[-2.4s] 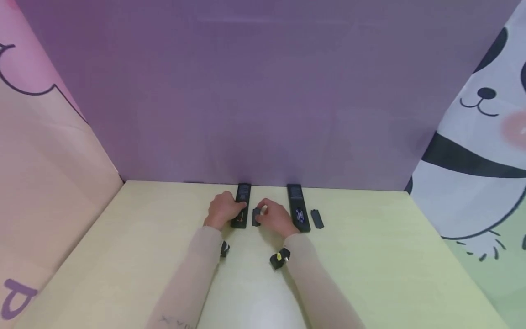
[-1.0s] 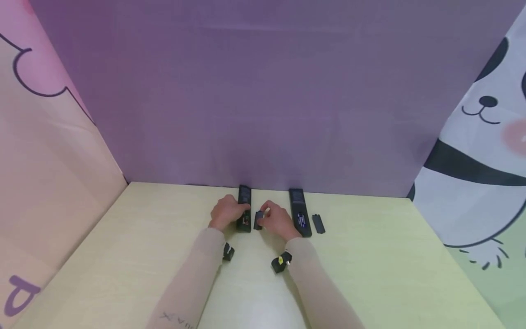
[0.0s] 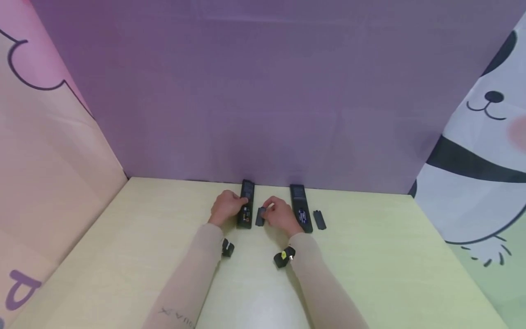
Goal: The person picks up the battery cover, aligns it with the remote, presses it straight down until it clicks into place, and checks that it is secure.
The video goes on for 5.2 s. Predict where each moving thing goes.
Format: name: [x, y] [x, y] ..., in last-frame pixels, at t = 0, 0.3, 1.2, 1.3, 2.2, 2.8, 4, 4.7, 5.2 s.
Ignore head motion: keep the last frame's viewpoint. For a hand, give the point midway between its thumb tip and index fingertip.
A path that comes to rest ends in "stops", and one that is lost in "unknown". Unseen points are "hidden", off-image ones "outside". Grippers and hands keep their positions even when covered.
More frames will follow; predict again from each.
black battery cover: [261, 217] [260, 216] [261, 216] [261, 216] [261, 214] [261, 209] [257, 206] [253, 208] [252, 209]
right hand: [263, 211] [264, 211] [266, 210] [266, 210] [265, 206] [265, 200] [261, 197] [258, 199] [256, 200]

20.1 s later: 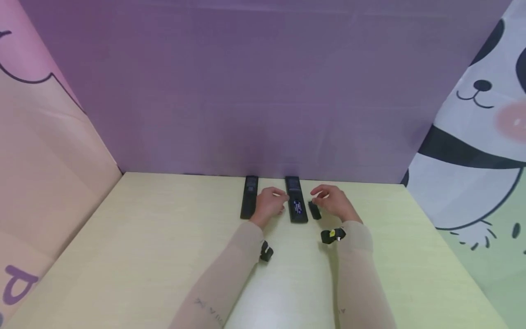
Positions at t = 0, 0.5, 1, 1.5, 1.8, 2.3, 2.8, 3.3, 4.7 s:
black battery cover: [315, 210] [315, 210] [315, 210] [314, 211] [315, 211] [315, 211] [316, 210] [316, 208] [320, 200]

